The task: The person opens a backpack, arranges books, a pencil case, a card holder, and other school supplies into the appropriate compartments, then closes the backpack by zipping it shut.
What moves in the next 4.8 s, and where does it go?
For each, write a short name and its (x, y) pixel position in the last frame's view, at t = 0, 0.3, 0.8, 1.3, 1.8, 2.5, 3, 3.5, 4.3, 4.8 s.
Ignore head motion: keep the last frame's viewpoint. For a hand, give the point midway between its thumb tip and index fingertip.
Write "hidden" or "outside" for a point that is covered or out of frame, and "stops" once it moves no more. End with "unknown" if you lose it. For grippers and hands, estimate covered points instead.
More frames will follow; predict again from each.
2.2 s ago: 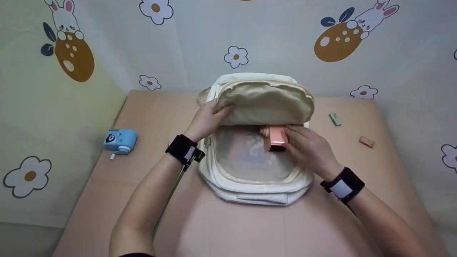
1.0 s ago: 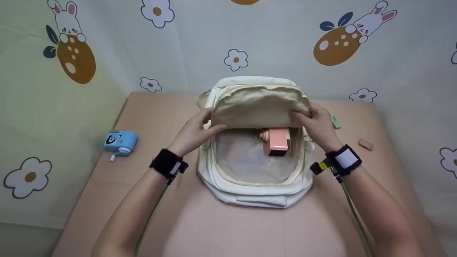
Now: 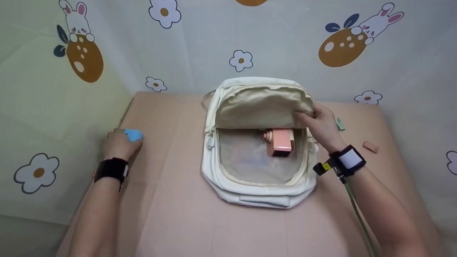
blue crank pencil sharpener: (131, 136) (140, 135) (188, 141) (244, 151) (250, 148) (255, 145) (250, 146) (250, 146) hidden hidden
left hand: (129, 140) (137, 137) (188, 140) (244, 150) (250, 148) (252, 146) (242, 115) (241, 134) (249, 182) (246, 179)
right hand: (293, 114) (293, 114) (294, 115) (293, 114) (293, 114) (295, 115) (294, 113) (301, 126) (292, 176) (288, 178)

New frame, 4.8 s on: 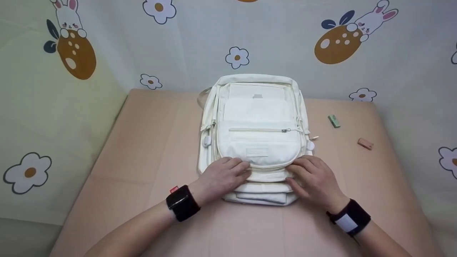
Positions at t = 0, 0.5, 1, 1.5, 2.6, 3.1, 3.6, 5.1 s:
left hand: (243, 176) (244, 179) (239, 171) (210, 127) (207, 130) (207, 138) (206, 139) (207, 152)
right hand: (285, 175) (284, 174) (254, 186) (248, 187) (243, 187) (244, 188) (240, 189) (217, 177)

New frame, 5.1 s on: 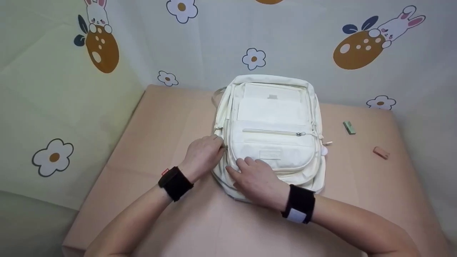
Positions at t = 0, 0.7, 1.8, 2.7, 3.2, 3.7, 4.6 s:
left hand: (219, 150) (220, 155) (219, 156) (219, 164) (219, 164) (219, 164) (223, 174)
right hand: (228, 176) (232, 172) (261, 186) (263, 187) (277, 185) (280, 186) (284, 185)

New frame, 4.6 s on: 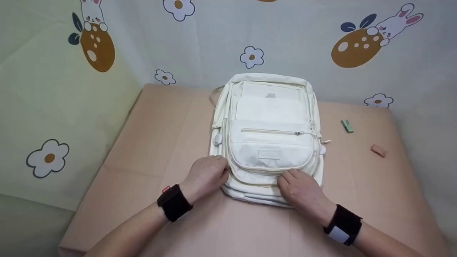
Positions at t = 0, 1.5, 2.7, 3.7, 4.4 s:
left hand: (221, 173) (224, 179) (225, 181) (234, 187) (254, 190)
right hand: (282, 184) (296, 183) stops

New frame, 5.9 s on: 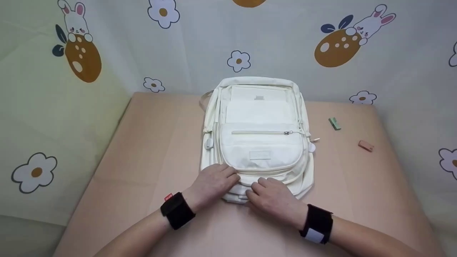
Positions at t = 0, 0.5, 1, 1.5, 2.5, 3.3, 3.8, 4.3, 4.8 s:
left hand: (231, 182) (233, 182) (232, 182) (252, 186) (256, 184) (275, 186) (280, 183) stops
right hand: (246, 199) (260, 191) (282, 188) (283, 188) (291, 186) (303, 179) (306, 178) (310, 162) (311, 162)

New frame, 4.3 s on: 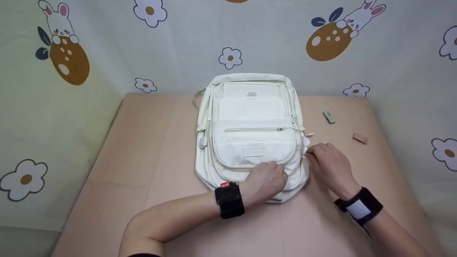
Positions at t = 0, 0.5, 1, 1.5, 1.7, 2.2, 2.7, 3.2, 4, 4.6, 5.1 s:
left hand: (275, 180) (275, 180) (275, 181) (282, 179) (289, 176) (288, 172) (287, 174) (287, 174) (278, 155) stops
right hand: (305, 157) (306, 157) (306, 157) (307, 157) (307, 158) (307, 155) (304, 133) (297, 118) (292, 126) (295, 128) (300, 132)

